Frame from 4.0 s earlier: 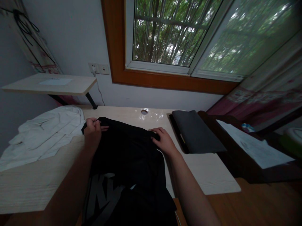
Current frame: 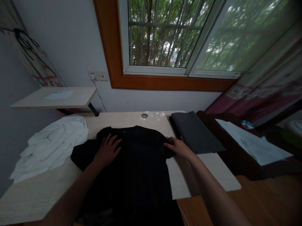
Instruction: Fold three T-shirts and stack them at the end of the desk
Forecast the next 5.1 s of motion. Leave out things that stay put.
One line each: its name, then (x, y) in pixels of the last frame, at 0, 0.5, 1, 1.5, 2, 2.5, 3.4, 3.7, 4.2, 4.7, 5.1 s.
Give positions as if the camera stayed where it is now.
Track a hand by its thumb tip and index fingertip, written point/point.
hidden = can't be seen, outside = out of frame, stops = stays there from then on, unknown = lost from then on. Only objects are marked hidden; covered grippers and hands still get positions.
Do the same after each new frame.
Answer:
black Nike T-shirt: (128, 173) (129, 171) (131, 171) (134, 170) (133, 170) (134, 170) (124, 170) (125, 169) (127, 166) (124, 163) (125, 163)
left hand: (120, 148)/(121, 140) (116, 147)/(119, 139) (126, 148)/(129, 139) (128, 145)/(129, 136) (85, 144)/(88, 137) (85, 147)/(83, 147) (88, 136)/(90, 132) (115, 138)/(112, 131) (114, 134)/(111, 127) (110, 129)/(108, 122) (108, 130)/(109, 125)
right hand: (165, 144)/(165, 141) (174, 132)/(173, 132) (150, 133)/(149, 128) (146, 135)/(147, 128) (151, 136)/(150, 128) (153, 136)/(152, 129) (139, 135)/(139, 128) (138, 134)/(138, 127) (150, 132)/(149, 126) (159, 136)/(159, 134) (165, 134)/(162, 129)

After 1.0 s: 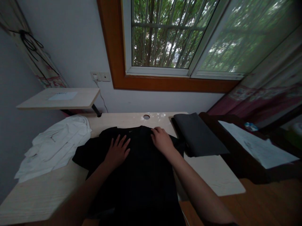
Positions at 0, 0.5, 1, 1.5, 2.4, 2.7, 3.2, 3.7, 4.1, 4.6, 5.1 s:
black Nike T-shirt: (134, 172) (137, 171) (136, 171) (137, 172) (126, 172) (128, 171) (130, 168) (127, 164) (127, 165) (129, 163) (133, 159)
left hand: (128, 149)/(131, 140) (131, 146)/(132, 137) (88, 145)/(91, 137) (88, 147)/(86, 148) (92, 136)/(93, 133) (118, 139)/(114, 132) (116, 135)/(114, 128) (113, 129)/(110, 123) (110, 131)/(112, 126) (116, 137)/(114, 130) (122, 130)/(120, 123)
right hand: (153, 135)/(152, 130) (149, 136)/(150, 129) (153, 137)/(153, 130) (156, 137)/(154, 130) (142, 136)/(141, 129) (141, 136)/(140, 128) (152, 133)/(151, 127) (161, 138)/(162, 135) (167, 135)/(164, 130) (151, 137)/(151, 129) (153, 131)/(153, 125)

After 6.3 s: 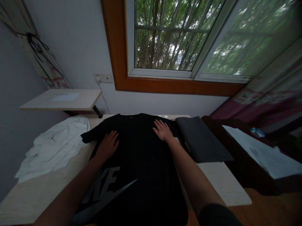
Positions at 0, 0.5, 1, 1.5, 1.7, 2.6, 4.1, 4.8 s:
right hand: (154, 129)/(154, 122) (153, 135)/(152, 129) (151, 138)/(152, 130) (150, 132)/(151, 125) (151, 131)/(151, 124) (140, 140)/(141, 132) (160, 142)/(159, 135) unknown

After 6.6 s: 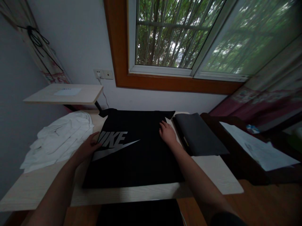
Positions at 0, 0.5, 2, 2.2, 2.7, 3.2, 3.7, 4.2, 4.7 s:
black Nike T-shirt: (135, 143) (135, 144) (137, 146) (138, 145) (136, 150) (133, 157) (134, 157) (135, 161) (133, 165)
left hand: (103, 143)/(99, 133) (101, 152)/(99, 138) (117, 147)/(118, 138) (117, 149)/(118, 138) (114, 159)/(114, 146) (109, 153)/(108, 153) (115, 149)/(117, 139) (114, 166)/(115, 152) (114, 179)/(115, 163)
right hand: (160, 129)/(160, 123) (168, 137)/(165, 132) (167, 141)/(166, 134) (166, 141)/(166, 134) (167, 143)/(167, 141) (162, 144)/(163, 147) (158, 143)/(156, 138) (157, 142)/(155, 140) (147, 139)/(146, 131)

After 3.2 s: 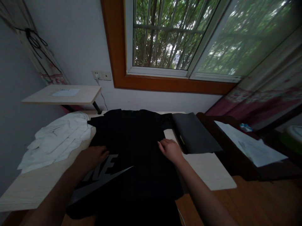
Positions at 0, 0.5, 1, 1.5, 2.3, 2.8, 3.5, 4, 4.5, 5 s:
black Nike T-shirt: (131, 156) (132, 156) (132, 160) (130, 163) (128, 163) (127, 164) (127, 162) (126, 163) (125, 162) (125, 161)
left hand: (107, 152)/(106, 152) (113, 148)/(115, 139) (112, 164)/(113, 151) (112, 177)/(113, 162) (115, 131)/(113, 125) (110, 133)/(108, 126) (112, 129)/(111, 122) (109, 131)/(111, 127) (108, 129)/(109, 124) (107, 127)/(109, 122)
right hand: (158, 143)/(160, 146) (155, 142)/(153, 137) (154, 140)/(153, 139) (144, 138)/(143, 131) (143, 140)/(142, 133) (147, 136)/(148, 129) (157, 134)/(160, 128) (163, 138)/(164, 132) (169, 142)/(170, 136) (168, 144)/(171, 135)

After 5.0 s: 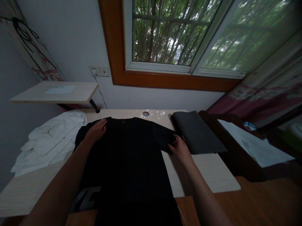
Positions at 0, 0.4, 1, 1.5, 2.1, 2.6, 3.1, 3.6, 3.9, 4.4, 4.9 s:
black Nike T-shirt: (125, 162) (124, 161) (123, 161) (123, 161) (123, 161) (123, 161) (123, 161) (124, 163) (124, 164) (125, 164) (136, 164)
left hand: (105, 127)/(107, 121) (105, 126)/(107, 120) (104, 126)/(106, 120) (104, 126)/(107, 120) (104, 126)/(107, 120) (105, 126)/(107, 120) (116, 131)/(120, 126) (136, 147)/(141, 139) (136, 147)/(141, 138) (135, 143)/(138, 135) (140, 140)/(141, 131)
right hand: (170, 144)/(173, 135) (168, 143)/(173, 134) (171, 142)/(172, 135) (168, 140)/(167, 137) (154, 145)/(145, 139) (157, 151)/(154, 144) (160, 148)/(156, 145) (166, 148)/(162, 145) (159, 139)/(154, 133) (142, 135)/(144, 127) (153, 136)/(155, 127)

